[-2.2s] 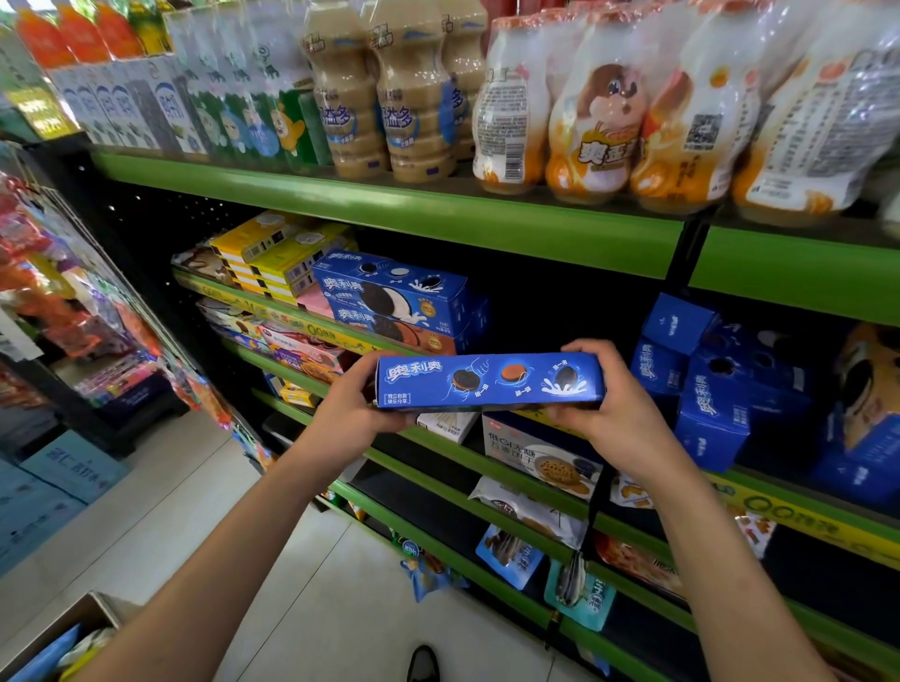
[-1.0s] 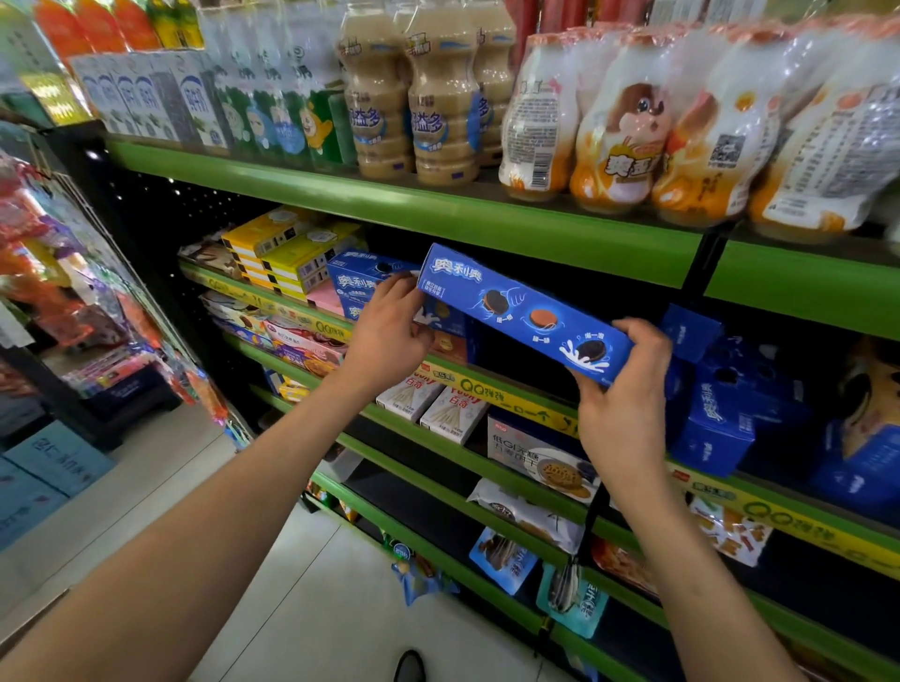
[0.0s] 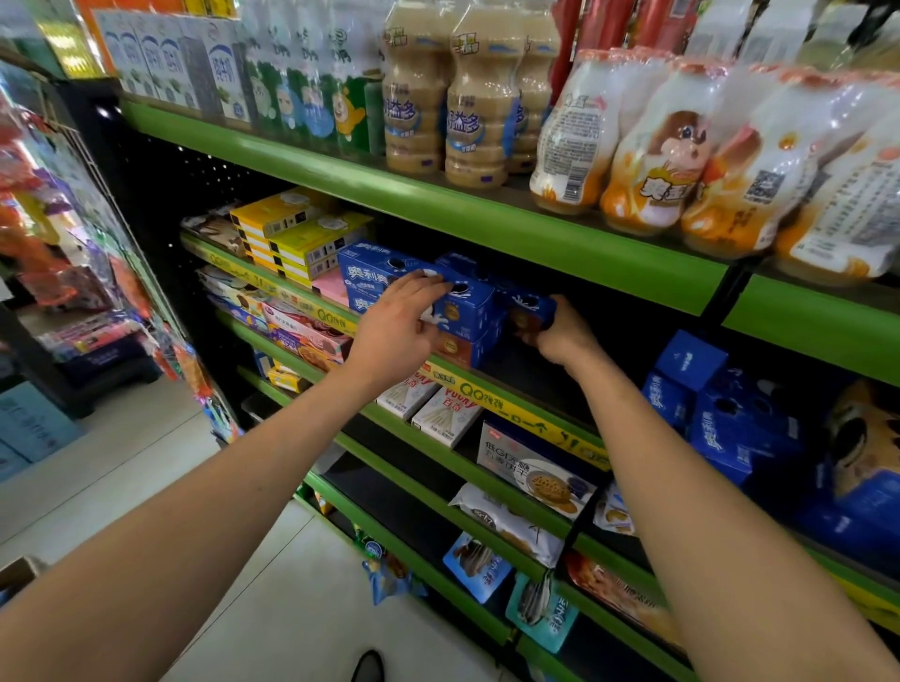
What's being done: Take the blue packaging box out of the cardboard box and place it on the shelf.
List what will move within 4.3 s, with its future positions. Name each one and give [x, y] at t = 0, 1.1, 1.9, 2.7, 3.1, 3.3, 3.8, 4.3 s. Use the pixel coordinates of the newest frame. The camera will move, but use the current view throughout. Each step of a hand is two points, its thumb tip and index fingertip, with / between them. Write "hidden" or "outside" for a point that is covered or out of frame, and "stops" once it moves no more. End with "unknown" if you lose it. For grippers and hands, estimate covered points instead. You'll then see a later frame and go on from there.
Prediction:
blue original Oreo box: [695, 364] [695, 364] [695, 364] [641, 366] [569, 380] [535, 379] [528, 393] [526, 407]
left hand: [429, 324]/[445, 283] [426, 325]/[445, 284] [620, 381]/[620, 333] [576, 373]/[569, 350] [483, 387]/[490, 372] [451, 385]/[466, 375] [447, 396]/[457, 386] [436, 405]/[452, 390]
right hand: [519, 334]/[537, 304] [523, 327]/[498, 290] [666, 437]/[666, 408] [674, 449]/[692, 409] [683, 461]/[700, 414] [707, 473]/[698, 407] [682, 455]/[697, 415] [632, 417]/[645, 379]

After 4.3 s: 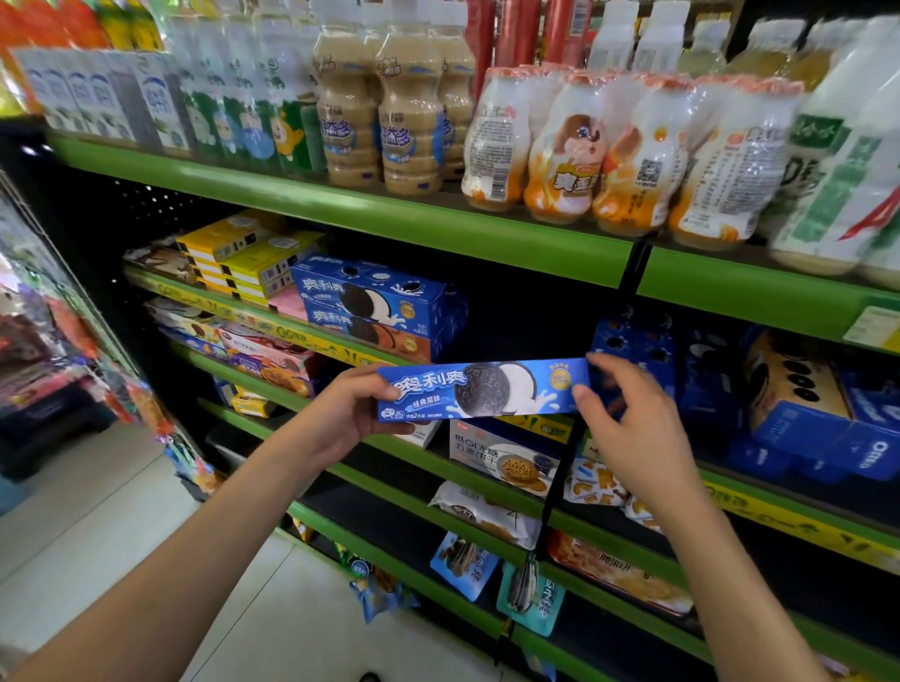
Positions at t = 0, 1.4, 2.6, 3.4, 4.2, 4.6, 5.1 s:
blue original Oreo box: [484, 389] [447, 373] [452, 372] [456, 378] [456, 373] [456, 366] [498, 355]
left hand: [400, 398]/[414, 384] [361, 369]/[369, 359] [367, 362]/[370, 350] [375, 408]/[368, 355] [375, 401]/[369, 349] [374, 377]/[369, 339] [368, 345]/[384, 302]
right hand: [577, 386]/[585, 352] [524, 387]/[522, 347] [528, 393]/[534, 349] [533, 423]/[530, 368] [531, 422]/[530, 365] [533, 392]/[530, 352] [576, 403]/[582, 346]

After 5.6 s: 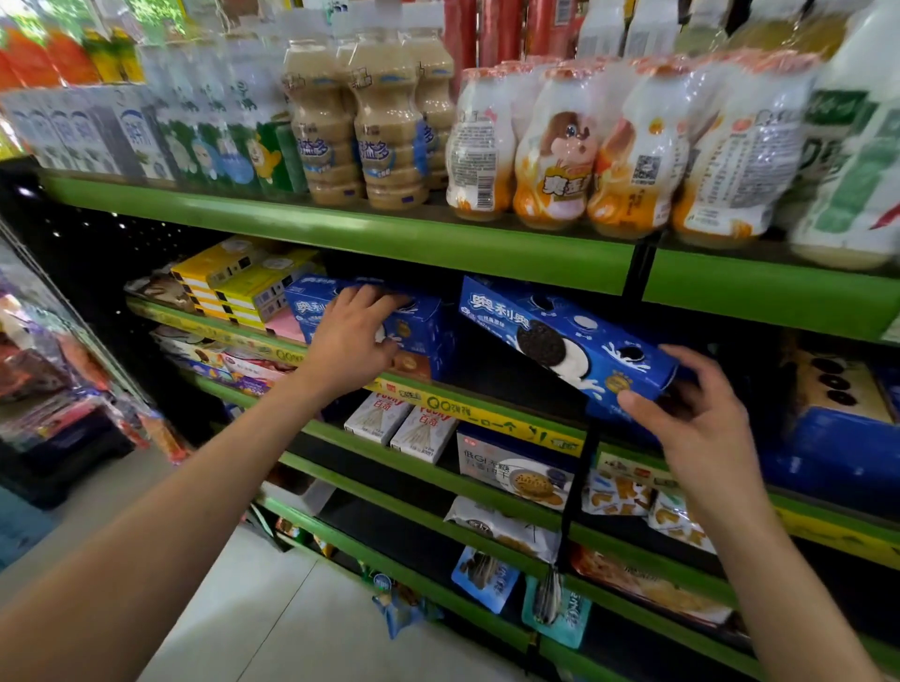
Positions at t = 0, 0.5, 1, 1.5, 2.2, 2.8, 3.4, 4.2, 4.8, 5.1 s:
blue original Oreo box: [565, 345] [440, 295] [399, 284] [390, 278] [383, 277] stops
blue chocolate Oreo box: [617, 352] [617, 352] [617, 352] [617, 352] [617, 352] [617, 352] [625, 349] [541, 363] [497, 384] [480, 401]
left hand: [392, 343]/[400, 298] [394, 343]/[398, 303] [395, 344]/[402, 301] [397, 343]/[403, 299] [432, 340]/[442, 318] [601, 361]/[590, 367] [602, 338]/[611, 331] [481, 365]/[471, 337] [450, 404]/[455, 362] [428, 422]/[434, 391]
right hand: [618, 395]/[657, 344] [472, 317]/[500, 278] [450, 329]/[438, 288] [451, 326]/[426, 289] [532, 365]/[530, 344] [596, 410]/[616, 361] [563, 394]/[600, 353] [624, 365]/[611, 350] [591, 452]/[598, 379] [582, 432]/[567, 373]

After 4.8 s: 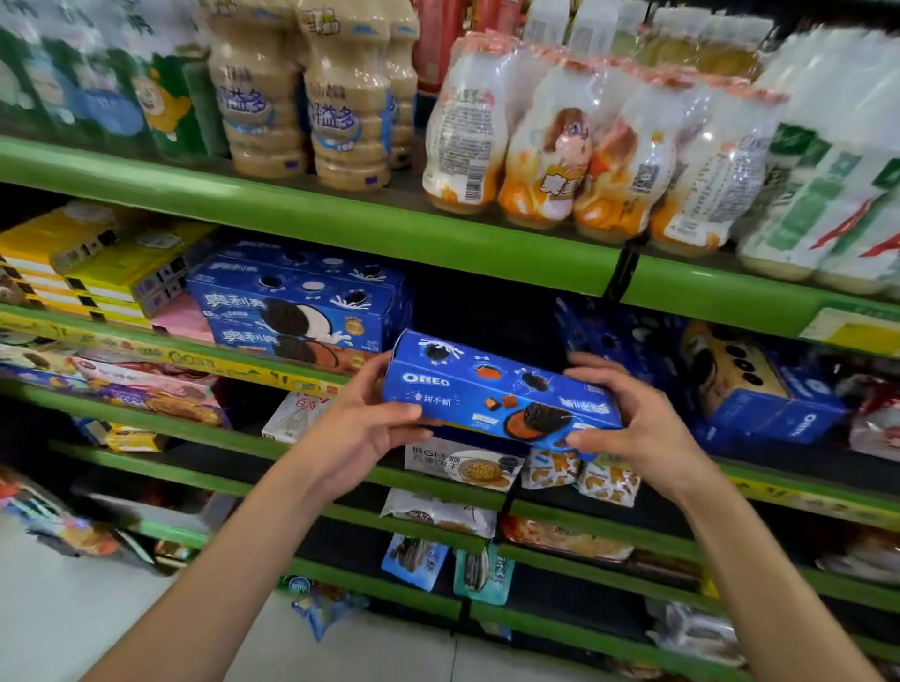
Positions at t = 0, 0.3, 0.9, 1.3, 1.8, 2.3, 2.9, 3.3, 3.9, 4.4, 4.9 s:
blue chocolate Oreo box: [503, 395] [495, 416] [606, 475] [591, 535] [494, 401] [447, 386] [450, 383] [456, 384] [447, 385] [446, 384] [449, 374]
left hand: [424, 411]/[416, 361] [407, 434]/[406, 398] [534, 546]/[491, 491] [446, 519]/[387, 486] [431, 456]/[330, 398] [396, 433]/[323, 378] [392, 420]/[324, 372] [398, 422]/[351, 381] [383, 421]/[337, 380] [386, 416]/[328, 369] [392, 410]/[328, 360]
right hand: [567, 444]/[566, 374] [550, 424]/[547, 372] [522, 504]/[487, 454] [572, 499]/[516, 455] [526, 341]/[520, 316] [497, 365]/[493, 328] [497, 370]/[485, 345] [497, 368]/[488, 345] [494, 376]/[482, 339] [484, 395]/[484, 344] [485, 392]/[490, 338]

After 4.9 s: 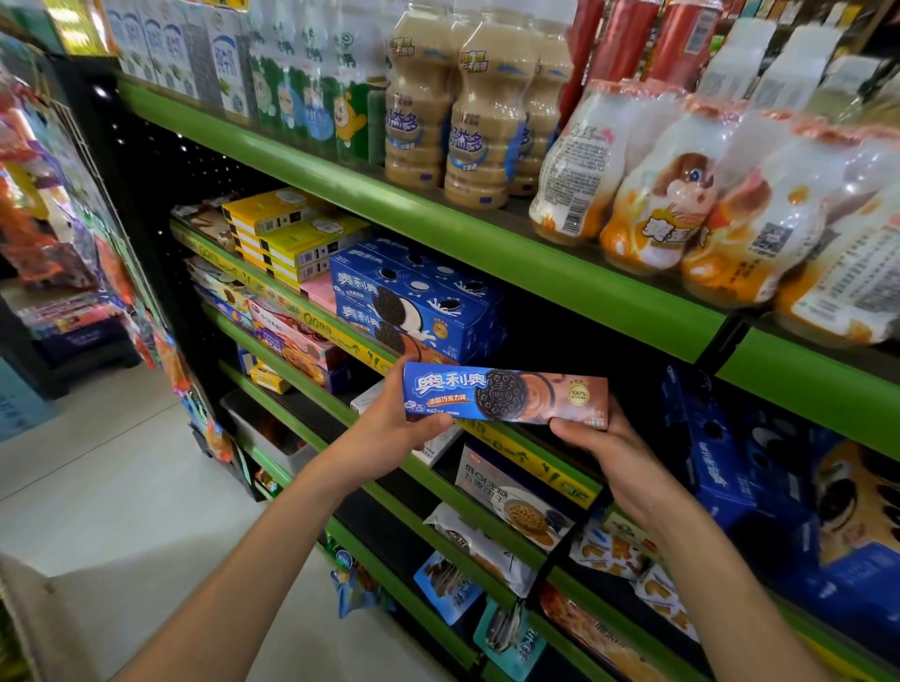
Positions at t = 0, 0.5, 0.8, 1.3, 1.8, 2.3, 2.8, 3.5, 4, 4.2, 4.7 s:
blue chocolate Oreo box: [505, 395] [506, 395] [505, 396] [504, 395] [505, 395] [505, 395] [505, 395] [508, 413] [507, 414] [513, 407] [604, 420]
left hand: [449, 416]/[412, 353] [447, 416]/[420, 357] [447, 416]/[419, 357] [445, 419]/[420, 364] [446, 416]/[419, 364] [446, 417]/[421, 365] [448, 414]/[420, 359] [439, 438]/[428, 388] [440, 440]/[428, 388] [441, 428]/[429, 356] [436, 284]/[440, 272]
right hand: [543, 430]/[567, 379] [546, 429]/[571, 374] [547, 426]/[575, 375] [543, 425]/[573, 372] [547, 427]/[570, 373] [544, 424]/[572, 374] [547, 424]/[570, 373] [562, 466]/[568, 405] [560, 467]/[567, 406] [562, 463]/[575, 395] [642, 483]/[690, 439]

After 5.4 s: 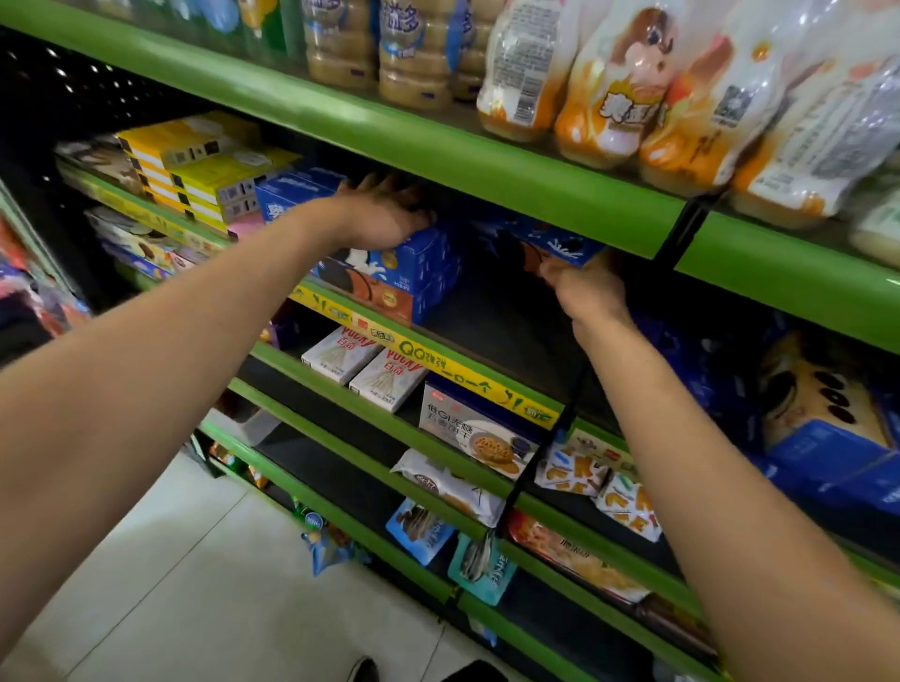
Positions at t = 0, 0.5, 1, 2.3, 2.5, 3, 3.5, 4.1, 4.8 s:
blue chocolate Oreo box: [541, 243] [488, 258] [476, 255] hidden hidden hidden hidden hidden hidden
blue chocolate Oreo box: hidden hidden hidden [651, 329] [608, 329] [586, 318] [516, 328] [499, 377] [540, 340]
left hand: [432, 213]/[428, 186] [430, 213]/[428, 189] [428, 216]/[429, 191] [441, 203]/[442, 183] [489, 248]/[501, 232] [520, 328]/[519, 305] [498, 304]/[499, 321] [520, 330]/[518, 374] [461, 333]/[444, 284]
right hand: [541, 260]/[560, 254] [474, 276]/[495, 241] [466, 271]/[473, 229] [609, 381]/[640, 334] [586, 384]/[604, 328] [614, 351]/[621, 335] [536, 420]/[560, 342] [564, 355]/[564, 308] [595, 370]/[616, 327]

